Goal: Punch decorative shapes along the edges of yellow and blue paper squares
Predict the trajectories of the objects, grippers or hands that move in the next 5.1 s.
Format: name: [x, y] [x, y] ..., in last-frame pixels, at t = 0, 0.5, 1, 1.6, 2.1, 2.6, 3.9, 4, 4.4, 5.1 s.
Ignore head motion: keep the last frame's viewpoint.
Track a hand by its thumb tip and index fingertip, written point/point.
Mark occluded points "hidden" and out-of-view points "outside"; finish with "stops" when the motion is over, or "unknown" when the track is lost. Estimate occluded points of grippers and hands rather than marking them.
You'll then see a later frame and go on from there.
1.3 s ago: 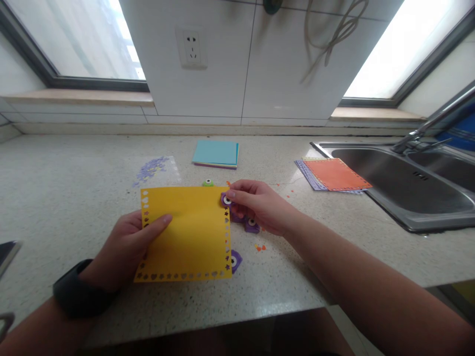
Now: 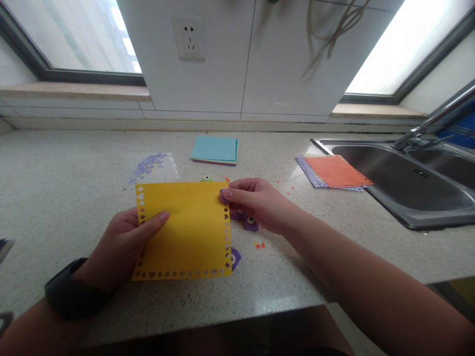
yellow paper square: [183, 229] [183, 230] [183, 230] [183, 231] [183, 230] [183, 229] [186, 249] [185, 257] [183, 276] [176, 291]
purple craft punch: [225, 197] [224, 198] [225, 198] [225, 199] [224, 199] [224, 199] [250, 174] [247, 173] [240, 187] [238, 188]
left hand: [172, 215]/[175, 211] [173, 215]/[175, 213] [173, 215]/[175, 212] [173, 215]/[174, 211] [173, 214]/[174, 212] [172, 214]/[174, 212] [178, 224]/[180, 226] [181, 229]/[183, 230] [182, 243]/[191, 241] [181, 248]/[189, 249]
right hand: [221, 193]/[222, 199] [221, 195]/[225, 204] [219, 196]/[225, 204] [220, 197]/[227, 206] [219, 197]/[229, 207] [217, 198]/[226, 204] [247, 167]/[245, 175] [245, 168]/[243, 173] [239, 180]/[239, 184] [243, 183]/[240, 186]

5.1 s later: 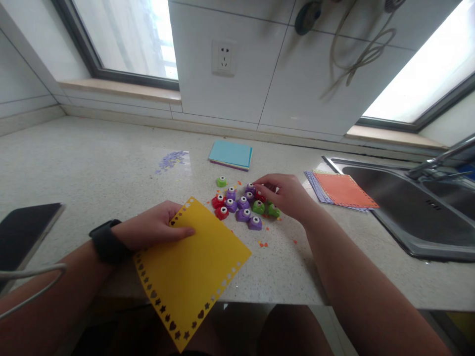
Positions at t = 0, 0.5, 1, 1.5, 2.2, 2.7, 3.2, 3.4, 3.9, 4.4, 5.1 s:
yellow paper square: [193, 265] [193, 264] [200, 234] [200, 224] stops
red craft punch: [222, 213] [227, 214] [256, 181] [255, 183] [252, 186] [248, 190] [246, 195] [245, 195] stops
left hand: [200, 232]/[205, 235] [201, 231]/[207, 232] [198, 210]/[202, 210] [194, 205]/[195, 206] [193, 204]/[194, 204] [193, 206]/[193, 204] [193, 208]/[192, 207] [194, 207]/[193, 206] stops
right hand: [256, 187]/[252, 190] [230, 218]/[229, 215] [258, 175]/[265, 182] [254, 183]/[256, 180] [248, 192]/[249, 186] [244, 193]/[242, 192] [241, 195]/[237, 197] [241, 196]/[236, 197] [239, 196]/[237, 202] stops

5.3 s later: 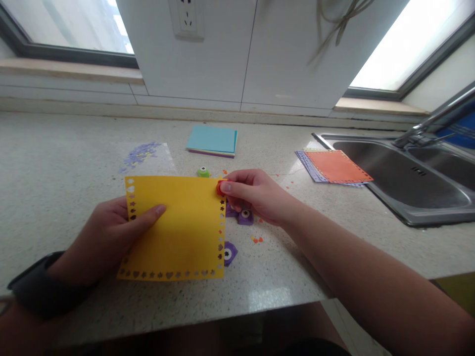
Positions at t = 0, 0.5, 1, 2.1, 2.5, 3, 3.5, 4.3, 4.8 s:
red craft punch: [223, 188] [223, 188] [223, 187] [222, 187] [223, 186] [222, 184] [223, 184] [230, 176] [224, 182]
left hand: [170, 208]/[168, 208] [170, 208]/[169, 207] [169, 208]/[170, 207] [171, 217]/[168, 210] [169, 219]/[168, 210] [169, 208]/[168, 207] [169, 215]/[169, 205] [166, 207]/[166, 202] [168, 208]/[166, 204]
right hand: [218, 186]/[223, 196] [217, 186]/[224, 197] [217, 186]/[224, 196] [216, 184]/[223, 195] [216, 185]/[224, 195] [214, 184]/[220, 193] [217, 180]/[224, 193] [227, 171]/[231, 184] [221, 179]/[222, 187]

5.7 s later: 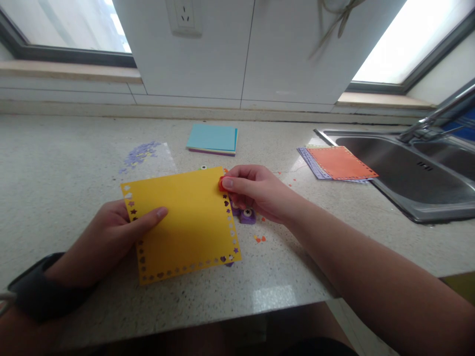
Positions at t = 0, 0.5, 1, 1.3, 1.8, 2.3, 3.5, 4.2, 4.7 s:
yellow paper square: [183, 223] [182, 232] [178, 239] [177, 240] [178, 241] [178, 241] stops
red craft punch: [225, 184] [224, 186] [226, 186] [224, 186] [224, 188] [224, 188] [225, 191] [227, 188] [235, 176]
left hand: [171, 218]/[175, 211] [174, 222]/[177, 219] [172, 216]/[177, 218] [173, 220]/[177, 222] [172, 224]/[176, 220] [171, 220]/[177, 218] [171, 220]/[177, 219] [172, 225]/[180, 218] [172, 220]/[181, 216]
right hand: [219, 182]/[227, 190] [218, 185]/[228, 194] [220, 184]/[228, 190] [220, 185]/[227, 193] [219, 186]/[227, 195] [219, 187]/[227, 194] [218, 191]/[233, 196] [220, 187]/[233, 192] [231, 171]/[238, 180]

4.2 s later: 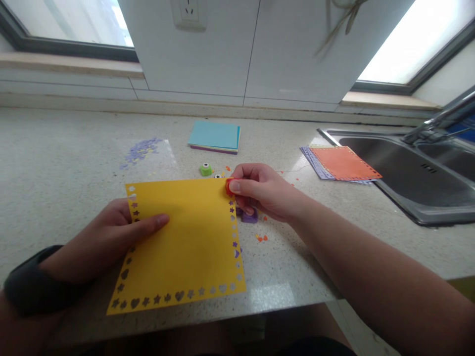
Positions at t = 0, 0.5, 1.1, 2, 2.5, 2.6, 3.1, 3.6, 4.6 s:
yellow paper square: [182, 240] [183, 238] [184, 237] [180, 246] [177, 269] [176, 271] [181, 213] [203, 137] [220, 128]
red craft punch: [231, 187] [240, 175] [241, 167] [256, 171] [264, 164] [264, 164] hidden hidden hidden
left hand: [174, 223]/[181, 216] [174, 218]/[183, 214] [174, 218]/[184, 213] [172, 221]/[182, 219] [175, 241]/[190, 234] [176, 245]/[193, 235] [104, 173]/[155, 183] [170, 185]/[199, 181] [209, 145]/[219, 162]
right hand: [224, 186]/[236, 191] [235, 169]/[242, 179] [239, 166]/[241, 172] [257, 161]/[255, 165] [226, 193]/[224, 201] [217, 211]/[219, 219] [226, 189]/[232, 189] [249, 156]/[250, 161] [239, 160]/[239, 159]

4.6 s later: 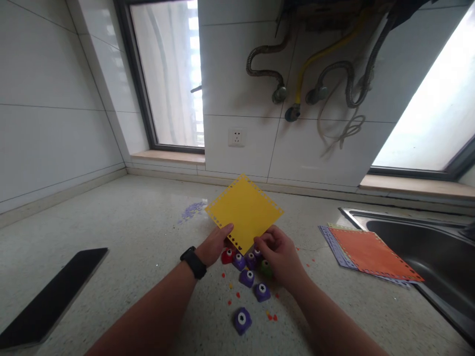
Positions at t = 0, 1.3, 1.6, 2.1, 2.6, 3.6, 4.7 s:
green craft punch: hidden [276, 241] [273, 244] [270, 245] [267, 250] stops
left hand: [236, 223]/[241, 233] [251, 236]/[251, 233] [253, 238]/[252, 234] [254, 239]/[252, 238] [253, 238]/[251, 237] [257, 240]/[256, 241] [257, 240]/[256, 241]
right hand: [254, 237]/[255, 235] [274, 246]/[285, 242] [273, 247]/[282, 244] [266, 252]/[276, 245] [264, 257]/[272, 249] [265, 250]/[262, 243] [264, 250]/[264, 256]

